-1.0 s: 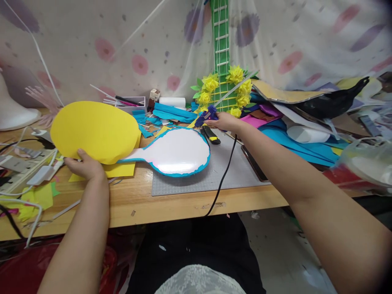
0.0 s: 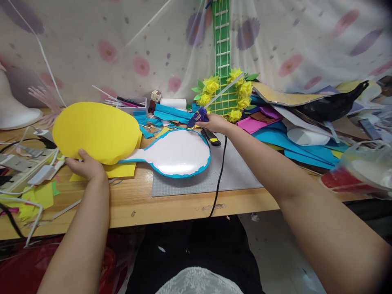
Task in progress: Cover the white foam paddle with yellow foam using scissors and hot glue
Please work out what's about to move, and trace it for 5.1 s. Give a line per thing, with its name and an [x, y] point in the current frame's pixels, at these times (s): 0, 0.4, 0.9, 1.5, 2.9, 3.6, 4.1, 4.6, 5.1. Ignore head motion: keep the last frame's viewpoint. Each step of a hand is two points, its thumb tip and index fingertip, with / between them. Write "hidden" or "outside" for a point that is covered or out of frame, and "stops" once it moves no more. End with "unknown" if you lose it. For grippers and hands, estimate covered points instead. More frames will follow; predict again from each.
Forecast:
yellow foam oval: [96, 132] [96, 132] [96, 132] hidden [97, 131] [129, 125] [101, 127] [108, 130] [109, 130]
blue hot glue gun: [198, 117] [206, 119] [218, 123] [224, 127] [223, 129] [212, 116] [222, 122] [221, 125] [219, 131]
white foam paddle with blue edging: [175, 154] [175, 154] [175, 154] hidden [176, 154] [173, 139] stops
right hand: [196, 124]/[201, 122] [203, 126]/[209, 126] [216, 130]/[222, 131] [222, 136]/[229, 138] [224, 135]/[228, 141] [211, 115]/[208, 123] [218, 129]/[224, 130] [218, 133]/[224, 134] [216, 139]/[224, 140]

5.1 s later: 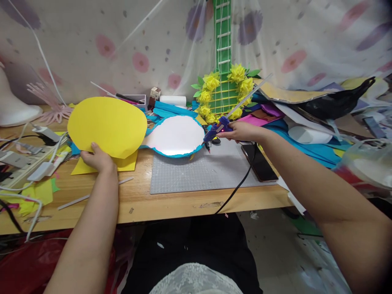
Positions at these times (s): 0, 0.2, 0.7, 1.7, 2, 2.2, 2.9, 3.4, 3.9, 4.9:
blue hot glue gun: [218, 128] [212, 131] [198, 137] [184, 138] [179, 137] [175, 137] [193, 123] [209, 110] [172, 110] [198, 127]
right hand: [215, 136]/[224, 137] [211, 141]/[219, 139] [197, 145]/[207, 143] [185, 146]/[194, 144] [179, 145]/[187, 143] [175, 145]/[183, 142] [191, 130]/[198, 130] [205, 118]/[208, 119] [169, 118]/[175, 119] [198, 135]/[207, 135]

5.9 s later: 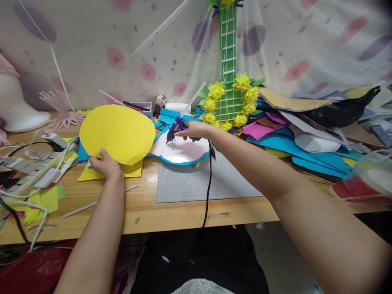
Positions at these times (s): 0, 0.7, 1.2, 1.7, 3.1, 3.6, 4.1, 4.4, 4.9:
yellow foam oval: [117, 134] [117, 134] [116, 134] [115, 134] [183, 135] [186, 138] [184, 138] [179, 134] [181, 138]
blue hot glue gun: [176, 129] [215, 127] [228, 122] [238, 137] [237, 141] stops
left hand: [102, 151]/[99, 152] [102, 151]/[98, 151] [102, 151]/[98, 152] [102, 151]/[98, 153] [162, 127]/[161, 125] unknown
right hand: [174, 136]/[179, 135] [212, 135]/[220, 134] [225, 130]/[229, 130] [230, 139]/[233, 139] [207, 123]/[209, 132] [210, 135]/[214, 141] [209, 139]/[213, 142] [207, 142]/[211, 137] [209, 141]/[214, 137]

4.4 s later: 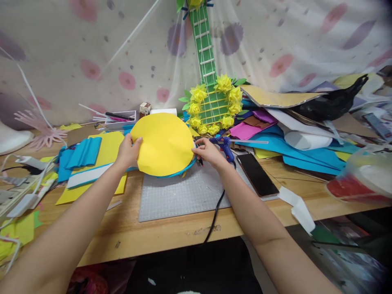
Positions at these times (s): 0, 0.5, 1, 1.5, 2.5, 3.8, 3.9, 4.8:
yellow foam oval: [162, 145] [165, 148] [164, 147] [168, 150] stops
left hand: [141, 138]/[138, 138] [144, 142]/[140, 143] [143, 141]/[139, 143] [149, 142]/[143, 143] [155, 142]/[147, 133] [182, 158]/[177, 144] [184, 161]/[178, 145] [184, 155]/[177, 140]

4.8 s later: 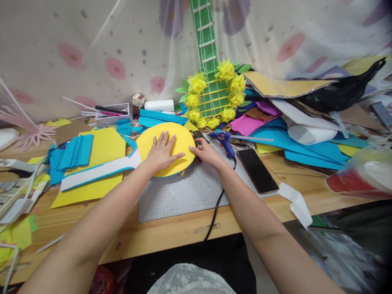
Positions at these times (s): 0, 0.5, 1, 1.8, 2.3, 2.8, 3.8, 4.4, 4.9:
left hand: [182, 153]/[174, 136] [172, 142]/[167, 133] [166, 140]/[157, 131] [162, 138]/[157, 130] [164, 135]/[158, 127] [163, 135]/[159, 127] [171, 134]/[173, 126] [170, 130]/[174, 125] [163, 133]/[164, 127]
right hand: [190, 148]/[193, 143] [175, 137]/[172, 127] [170, 137]/[171, 127] [160, 134]/[159, 129] [167, 134]/[167, 126] [173, 134]/[172, 125] [178, 136]/[173, 128] [174, 136]/[175, 126] [167, 134]/[167, 123]

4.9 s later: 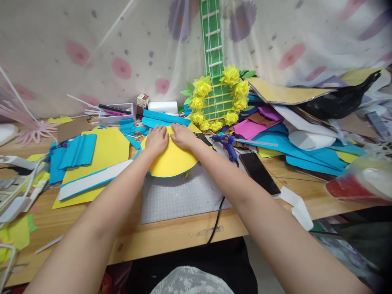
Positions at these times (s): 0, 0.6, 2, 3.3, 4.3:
left hand: [167, 134]/[168, 128] [165, 137]/[159, 129] [150, 140]/[146, 130] [172, 166]/[164, 149] [177, 147]/[177, 135]
right hand: [171, 134]/[172, 124] [166, 138]/[171, 127] [184, 138]/[185, 133] [177, 159]/[179, 144] [176, 157]/[183, 141]

